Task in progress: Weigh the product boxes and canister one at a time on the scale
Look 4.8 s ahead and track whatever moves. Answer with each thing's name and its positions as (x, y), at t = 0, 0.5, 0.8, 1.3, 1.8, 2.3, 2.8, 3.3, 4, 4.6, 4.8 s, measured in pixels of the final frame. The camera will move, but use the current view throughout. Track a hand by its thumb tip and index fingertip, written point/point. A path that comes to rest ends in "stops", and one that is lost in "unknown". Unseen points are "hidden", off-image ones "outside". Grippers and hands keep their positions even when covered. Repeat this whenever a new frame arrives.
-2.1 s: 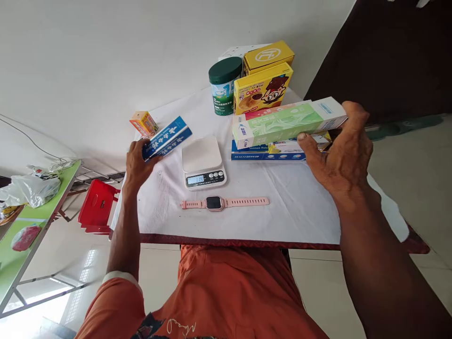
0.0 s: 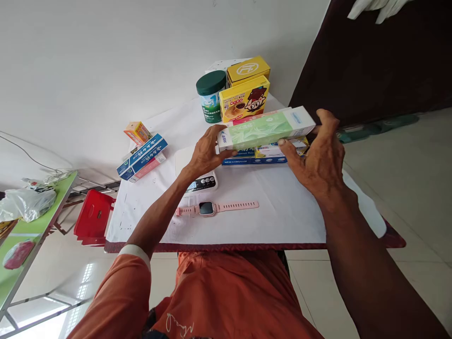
light green toothpaste box: (266, 130) (187, 160) (181, 164) (186, 162) (187, 162) (189, 159) (138, 154) (138, 154) (137, 147) stops
left hand: (237, 152)/(228, 131) (177, 174)/(168, 164) (173, 179)/(164, 170) (178, 180)/(165, 160) (190, 178)/(178, 157) (188, 170)/(179, 158) (139, 166)/(128, 158) (136, 164)/(126, 158) (134, 157)/(128, 151) (137, 160)/(127, 151) (139, 158)/(127, 148)
right hand: (276, 146)/(311, 110) (279, 142)/(292, 125) stops

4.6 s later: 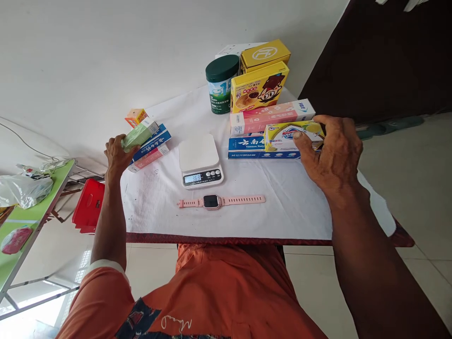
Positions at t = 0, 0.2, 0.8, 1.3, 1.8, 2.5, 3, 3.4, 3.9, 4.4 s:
blue toothpaste box: (261, 149) (261, 149) (261, 149) (261, 149) (261, 149) (275, 150) (274, 141) (200, 143) (200, 149) (196, 152)
yellow and white soap box: (293, 137) (293, 136) (294, 136) (293, 136) (293, 135) (301, 131) (322, 119) (280, 137) (268, 145) (262, 151)
left hand: (139, 149)/(129, 139) (141, 147)/(128, 136) (220, 161)/(215, 142) (215, 149)/(208, 136) (240, 155)/(238, 132) (256, 157)/(256, 139) (248, 153)/(245, 135) (183, 157)/(176, 145) (183, 162)/(178, 148) (145, 145)/(155, 149)
right hand: (292, 136)/(307, 118) (292, 136)/(307, 118) (293, 136)/(308, 118) (294, 134)/(309, 117) (295, 134)/(309, 117) (304, 129)/(315, 113) (305, 127)/(336, 108) (270, 145)/(291, 126) (262, 158)/(272, 138) (257, 160)/(267, 139)

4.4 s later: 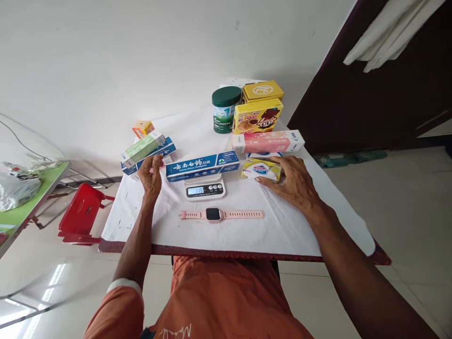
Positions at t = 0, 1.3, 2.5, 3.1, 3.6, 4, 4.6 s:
blue toothpaste box: (203, 166) (175, 140) (141, 141) stops
yellow and white soap box: (261, 169) (263, 172) (264, 173) (206, 163) stops
left hand: (156, 155)/(163, 159) (165, 156)/(160, 141) (135, 136)/(134, 135) (171, 181)/(171, 193) (175, 184)/(175, 196) (177, 183)/(174, 194) (176, 189)/(175, 196)
right hand: (257, 177)/(266, 159) (259, 177)/(266, 163) (257, 178)/(267, 163) (199, 168)/(205, 153) (240, 172)/(244, 174) (249, 179)/(258, 187) (270, 201)/(270, 175)

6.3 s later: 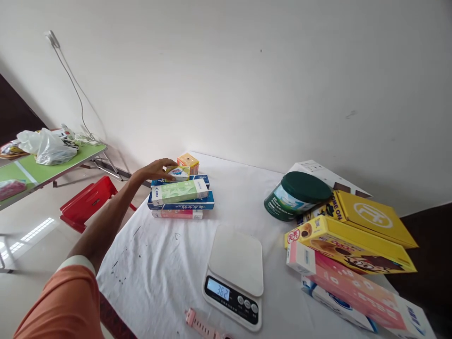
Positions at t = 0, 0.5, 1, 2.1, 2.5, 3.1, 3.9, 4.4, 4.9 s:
pink toothpaste box: (357, 290) (357, 290) (357, 290) (371, 304) (277, 268) (246, 260) (247, 259) (183, 180) (187, 180)
left hand: (175, 180)/(178, 169) (189, 171)/(182, 164) (341, 245)/(357, 222) (331, 293)/(337, 268) (262, 281)/(257, 251) (211, 244)/(208, 221) (239, 268)/(242, 246) (178, 193)/(177, 175) (196, 191)/(196, 164)

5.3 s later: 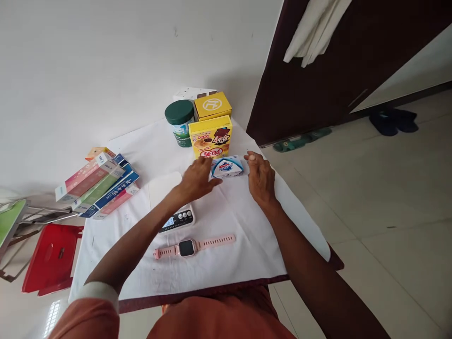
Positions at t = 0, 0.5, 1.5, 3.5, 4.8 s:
white and blue soap box: (227, 168) (218, 173) (165, 203) (95, 153) (91, 159)
yellow chocolate snack box: (211, 137) (211, 137) (211, 137) (211, 137) (142, 184)
left hand: (218, 180)/(214, 163) (217, 189)/(210, 167) (111, 220)/(124, 223) (105, 151)/(88, 143) (135, 187)/(128, 178)
right hand: (252, 156)/(242, 154) (259, 153)/(246, 158) (252, 159)/(241, 167) (249, 162)/(243, 164) (246, 161)/(240, 167)

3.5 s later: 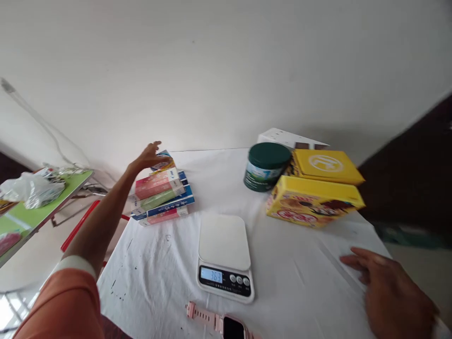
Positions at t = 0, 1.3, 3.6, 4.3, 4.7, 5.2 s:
yellow chocolate snack box: (313, 202) (208, 222) (174, 152) (171, 159) stops
green canister: (266, 167) (266, 167) (266, 167) (251, 172) (247, 170) (213, 216)
left hand: (171, 161)/(159, 148) (201, 220)/(192, 204) (185, 241)/(189, 243) stops
right hand: (365, 257)/(345, 251) (371, 260)/(344, 256) (174, 161)/(182, 158) (229, 163)/(258, 141) (233, 172)/(255, 147) (203, 234)/(201, 186)

